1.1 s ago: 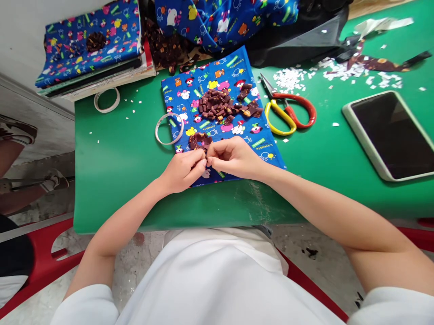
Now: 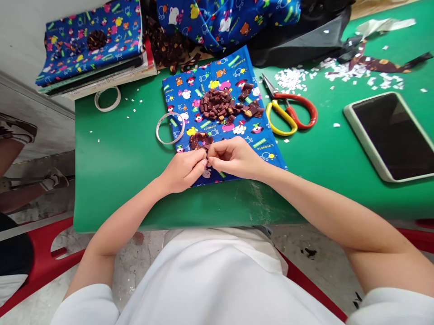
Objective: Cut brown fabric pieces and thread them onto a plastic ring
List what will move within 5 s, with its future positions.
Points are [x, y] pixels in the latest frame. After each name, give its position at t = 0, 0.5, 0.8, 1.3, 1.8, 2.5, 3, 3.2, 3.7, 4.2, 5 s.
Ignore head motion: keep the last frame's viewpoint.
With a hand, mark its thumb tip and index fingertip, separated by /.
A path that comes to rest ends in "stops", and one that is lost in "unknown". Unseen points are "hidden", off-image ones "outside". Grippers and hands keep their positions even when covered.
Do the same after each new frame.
left hand: [207, 161]/[198, 169] [208, 160]/[199, 169] [208, 159]/[199, 168] [210, 157]/[200, 167] [208, 158]/[201, 170] [207, 159]/[201, 171] [206, 161]/[198, 169] [207, 159]/[198, 168] [207, 157]/[199, 170] [207, 157]/[200, 170] [206, 158]/[205, 164]

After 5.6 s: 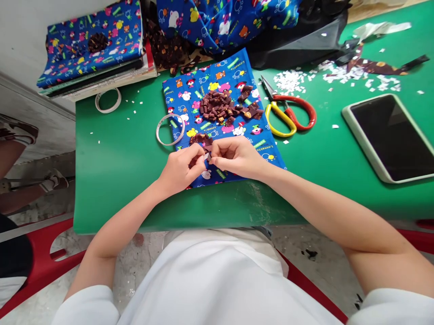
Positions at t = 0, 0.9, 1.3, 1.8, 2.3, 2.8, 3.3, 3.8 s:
small brown fabric piece: [210, 158] [222, 145] [216, 150] [215, 161] [214, 161] [210, 157] [212, 135] [207, 138]
left hand: [200, 158]/[201, 164] [217, 174]/[215, 174] [214, 156]/[205, 152] [218, 167]/[213, 162] [215, 162]/[210, 164] [208, 156]/[211, 158] [188, 146]/[192, 142] [192, 155]/[204, 144]
right hand: [211, 162]/[221, 164] [222, 147]/[233, 151] [219, 153]/[225, 159] [221, 163]/[224, 169] [220, 160]/[225, 168] [208, 154]/[209, 155] [213, 136]/[214, 133] [211, 140]/[207, 138]

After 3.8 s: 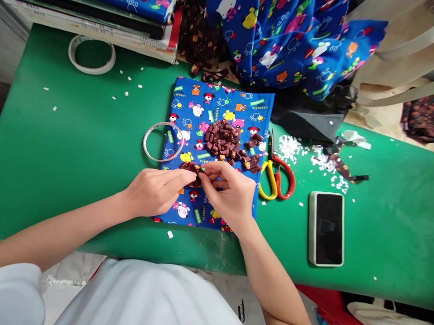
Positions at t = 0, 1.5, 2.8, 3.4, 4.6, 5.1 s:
red and yellow scissors: [275, 172] [296, 145] [243, 81] [234, 85] [236, 84] [233, 89]
thin white tape ring: [163, 143] [185, 94] [216, 39] [215, 41] [211, 44] [223, 45]
left hand: [177, 184]/[195, 178] [181, 117]/[178, 120] [216, 49]/[212, 36] [208, 57]/[212, 41] [209, 54]/[208, 50] [211, 65]/[211, 70]
right hand: [204, 174]/[200, 171] [279, 155]/[290, 153] [233, 90]/[241, 83] [230, 92]/[232, 86] [231, 91]/[234, 89] [233, 94]/[235, 86]

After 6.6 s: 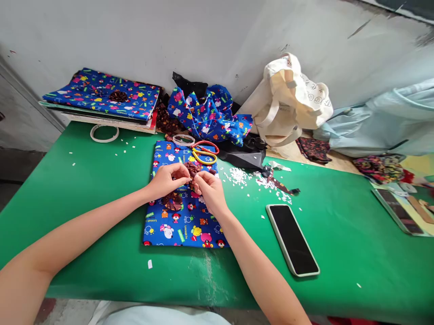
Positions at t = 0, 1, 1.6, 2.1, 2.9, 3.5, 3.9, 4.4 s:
left hand: [191, 180]/[188, 179] [190, 179]/[186, 179] [189, 181]/[186, 185] [188, 181]/[186, 186] [184, 186]/[183, 191] [187, 184]/[184, 188] [190, 182]/[185, 187] [192, 180]/[187, 183]
right hand: [193, 175]/[195, 182] [190, 181]/[192, 183] [192, 181]/[195, 185] [191, 183]/[194, 186] [190, 186]/[187, 192] [192, 184]/[190, 187] [193, 183]/[192, 187] [194, 183]/[195, 188]

